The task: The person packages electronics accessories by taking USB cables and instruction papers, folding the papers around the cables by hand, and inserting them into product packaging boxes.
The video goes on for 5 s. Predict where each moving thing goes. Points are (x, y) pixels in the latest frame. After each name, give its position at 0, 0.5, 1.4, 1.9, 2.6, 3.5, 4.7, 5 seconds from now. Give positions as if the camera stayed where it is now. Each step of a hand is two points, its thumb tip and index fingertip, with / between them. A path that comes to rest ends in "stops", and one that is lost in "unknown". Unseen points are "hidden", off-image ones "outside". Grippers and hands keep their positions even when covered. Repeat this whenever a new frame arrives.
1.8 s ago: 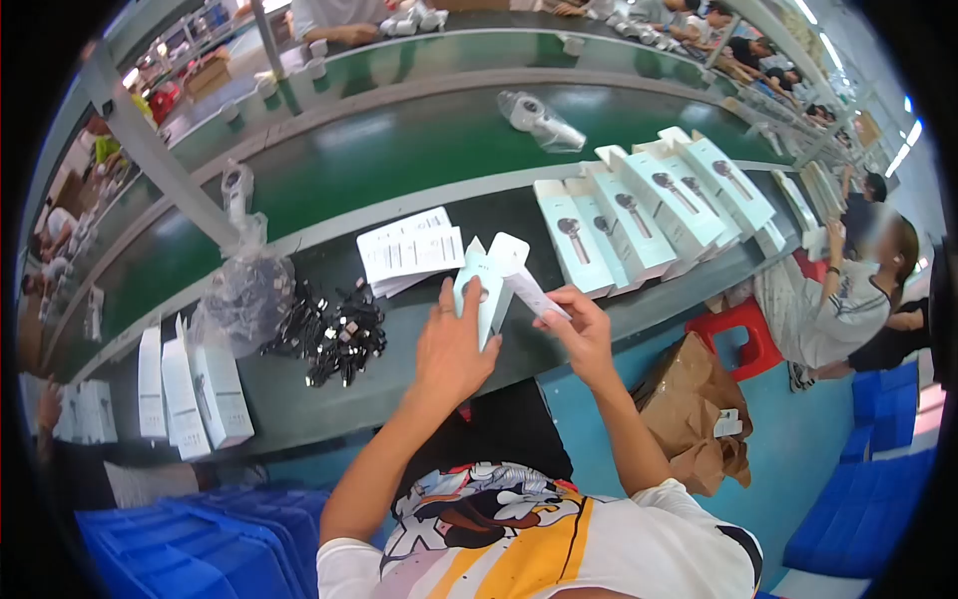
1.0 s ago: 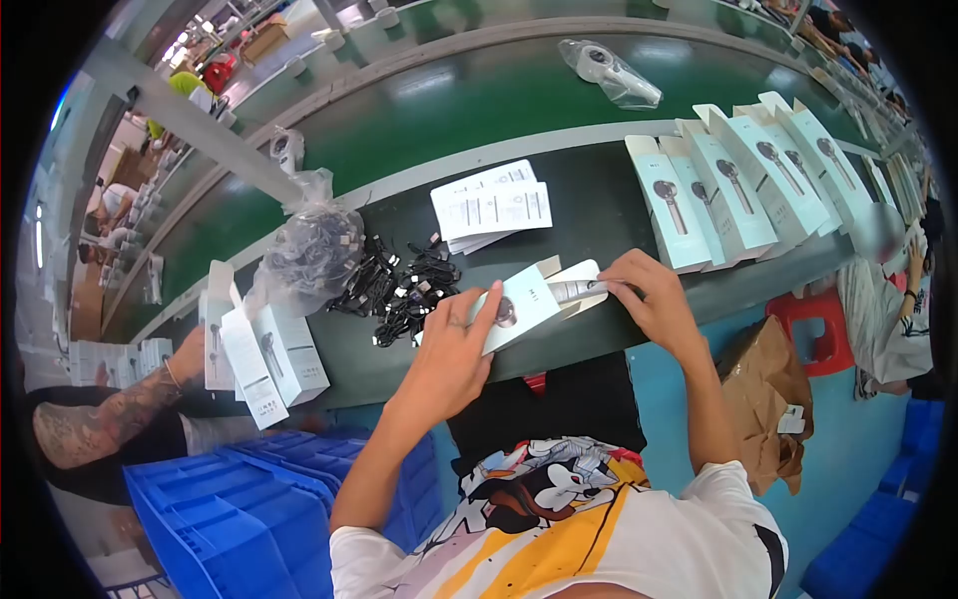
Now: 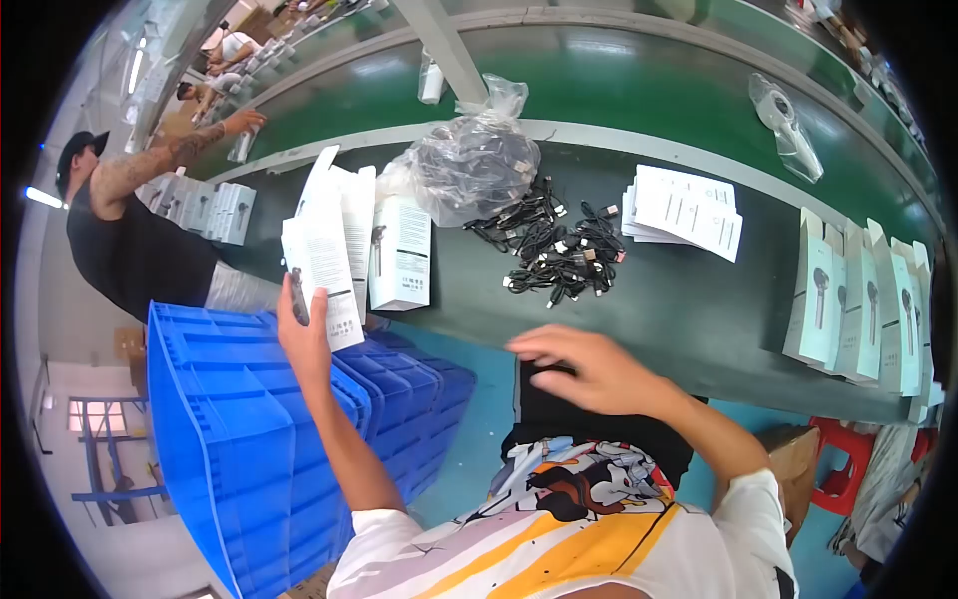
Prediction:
pale mint product box: (322, 277) (326, 216) (340, 209) (340, 209) (340, 209) (340, 209) hidden hidden
black USB cable: hidden hidden hidden (679, 253) (731, 241) (736, 243) (700, 321) (691, 324)
white instruction paper: hidden hidden hidden (711, 209) (713, 206) (725, 206) (710, 332) (704, 328)
left hand: (319, 291)/(290, 275) (328, 216)/(314, 202) (575, 291)/(566, 227) (657, 259)/(670, 200) (686, 225)/(689, 189) (696, 216)/(702, 174) (673, 327)/(675, 320) (672, 331)/(674, 321)
right hand: (540, 382)/(514, 349) (385, 311)/(381, 266) (592, 218)/(597, 211) (705, 269)/(697, 260) (749, 263)/(738, 252) (744, 272)/(739, 256) (711, 333)/(713, 319) (704, 338)/(707, 328)

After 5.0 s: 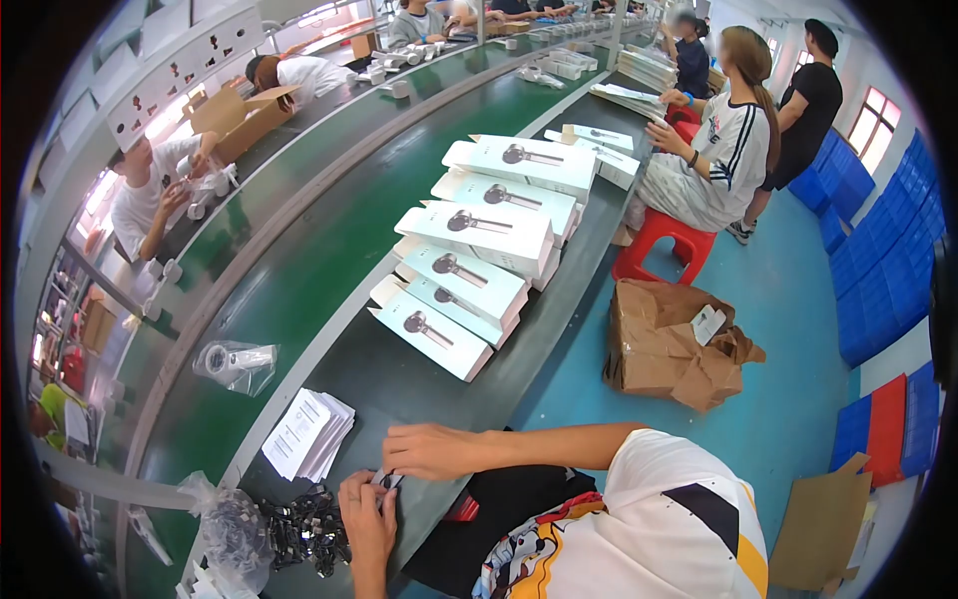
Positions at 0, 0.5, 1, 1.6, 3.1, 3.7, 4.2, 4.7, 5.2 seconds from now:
pale mint product box: (433, 332) (433, 332) (433, 332) (433, 332) (360, 469) (377, 500) (393, 504) (307, 527) (219, 583)
black USB cable: (388, 479) (387, 493) (392, 479) (436, 437) (447, 438) (405, 445) hidden hidden hidden
white instruction paper: (385, 481) (391, 494) (395, 478) (430, 443) (433, 445) (397, 457) hidden hidden hidden
left hand: (392, 493)/(380, 492) (400, 495)/(380, 493) (396, 491)/(383, 495) (405, 379)/(381, 359) (366, 509)/(331, 449) (381, 544)/(353, 493) (395, 535)/(374, 487) (323, 561)/(266, 532) (237, 594)/(191, 587)
right hand: (402, 476)/(395, 469) (398, 484)/(396, 483) (402, 483)/(390, 474) (448, 441)/(440, 429) (460, 441)/(455, 433) (422, 438)/(415, 435) (399, 494)/(383, 497) (395, 449)/(391, 446) (421, 553)/(398, 567)

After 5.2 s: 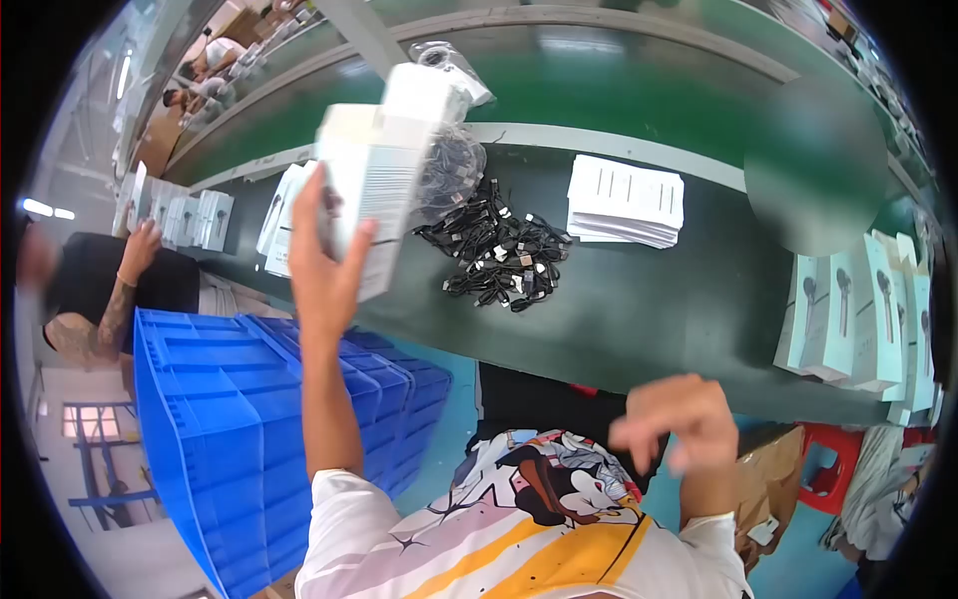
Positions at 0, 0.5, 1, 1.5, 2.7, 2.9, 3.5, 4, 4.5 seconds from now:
pale mint product box: (364, 195) (293, 207) (304, 211) (297, 215) (297, 215) (297, 215) hidden hidden hidden
black USB cable: hidden hidden hidden (560, 242) (615, 308) (618, 309) stops
white instruction paper: hidden hidden (626, 192) (626, 192) (651, 199) (646, 197) stops
left hand: (367, 223)/(323, 167) (292, 216)/(263, 184) (318, 211)/(298, 178) (521, 230)/(528, 211) (625, 218)/(642, 177) (626, 218)/(645, 172) (621, 217)/(644, 172) (627, 224)/(645, 173) (628, 216)/(645, 173)
right hand: (662, 463)/(615, 437) (733, 497)/(663, 477) (589, 361)/(580, 345) (569, 248)/(579, 237) (638, 317)/(638, 311) (638, 318)/(638, 315) (641, 322)/(639, 319) stops

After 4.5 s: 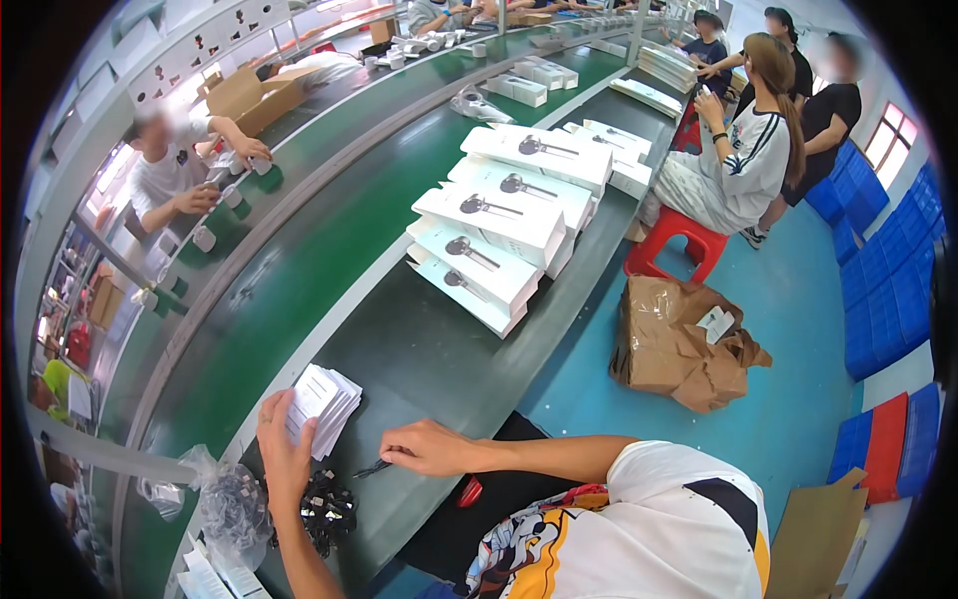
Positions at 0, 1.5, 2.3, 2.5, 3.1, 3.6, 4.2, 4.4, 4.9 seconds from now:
black USB cable: (374, 467) (404, 380) (399, 462) (397, 469) (398, 479) (394, 478) stops
white instruction paper: (311, 397) (372, 455) (402, 468) (397, 467) (399, 478) stops
left hand: (311, 424)/(290, 393) (353, 475)/(351, 471) (416, 480)/(361, 437) (414, 474)/(370, 431) (409, 482)/(383, 447) (405, 485)/(388, 475) (402, 485)/(387, 479) (401, 488)/(387, 482) (392, 481)/(379, 470)
right hand: (390, 456)/(393, 455) (420, 380)/(417, 383) (411, 451)/(408, 446) (412, 469)/(409, 459) (418, 474)/(406, 465) (417, 473)/(405, 464) (412, 476)/(397, 465) (409, 479)/(394, 468) (410, 474)/(394, 458)

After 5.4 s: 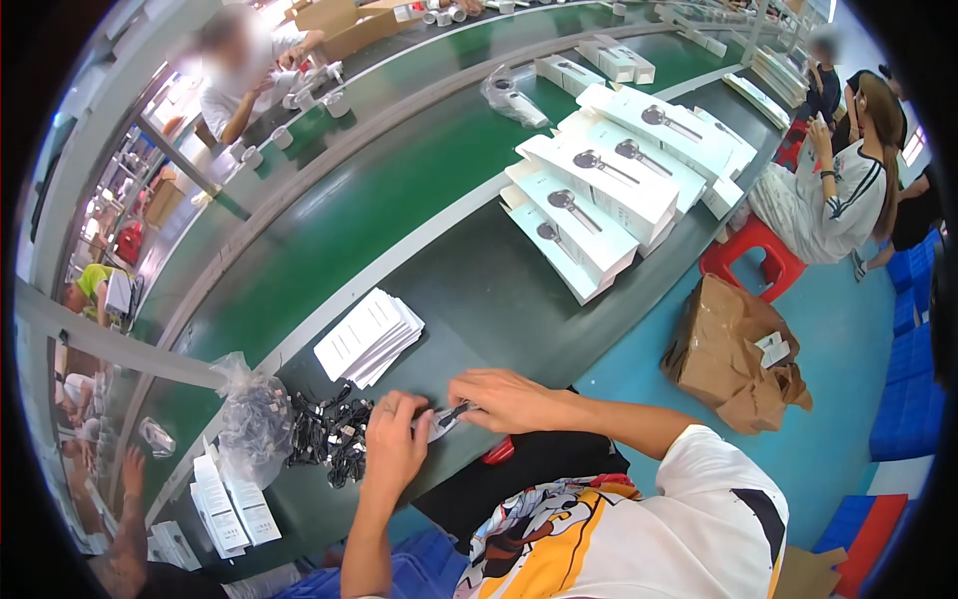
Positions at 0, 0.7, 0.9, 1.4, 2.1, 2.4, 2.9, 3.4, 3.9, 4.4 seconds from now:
pale mint product box: (602, 175) (605, 182) (593, 179) (443, 357) (458, 420) (449, 394) (438, 418) (434, 421) (295, 433) (205, 499)
black USB cable: (452, 413) (456, 399) (461, 394) (588, 353) (492, 343) (499, 341) hidden hidden hidden hidden
white instruction paper: (445, 422) (439, 406) (442, 404) (576, 342) (481, 338) (485, 341) hidden hidden hidden hidden
left hand: (426, 414)/(421, 403) (548, 154)/(533, 155) (526, 148)/(524, 152) (377, 322)/(388, 301) (475, 430)/(439, 368) (450, 435)/(434, 369) (450, 450)/(450, 393) (437, 458)/(425, 403) (313, 482)/(255, 443) (208, 501)/(177, 480)
right hand: (466, 418)/(462, 402) (464, 403)/(466, 392) (465, 401)/(468, 390) (592, 363)/(596, 353) (506, 349)/(510, 343) (511, 348)/(512, 339) (489, 402)/(477, 392) (466, 405)/(444, 395) (467, 363)/(461, 364) (441, 396)/(433, 395)

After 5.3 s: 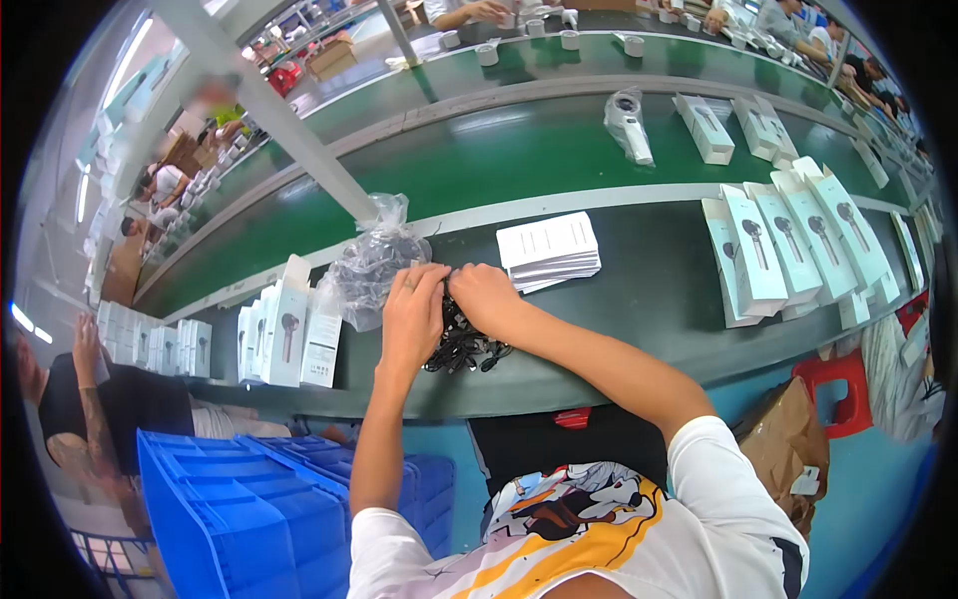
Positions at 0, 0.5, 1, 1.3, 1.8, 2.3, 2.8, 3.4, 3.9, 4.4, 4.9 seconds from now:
black USB cable: (448, 288) (466, 271) (619, 316) (609, 328) (608, 328) (631, 317) (597, 352) (593, 360) (607, 363) (601, 360) hidden
white instruction paper: (545, 240) (545, 240) (557, 238) (563, 236) (546, 202) (604, 346) (591, 348) (584, 358) (599, 367) (592, 364) (589, 365)
left hand: (439, 286)/(444, 271) (423, 244)/(428, 227) (535, 266)/(534, 226) (534, 261)/(530, 240) (521, 225)/(520, 220) (581, 356)/(581, 348) (578, 356)/(578, 350) (581, 379)/(582, 370) stops
right hand: (470, 302)/(466, 293) (466, 275)/(476, 262) (633, 301)/(626, 297) (625, 326)/(620, 320) (621, 330)/(621, 323) (650, 328)/(650, 318) (605, 366)/(607, 352) (610, 373)/(609, 363) (624, 379)/(625, 364) (623, 377)/(621, 362) (611, 380)/(606, 362)

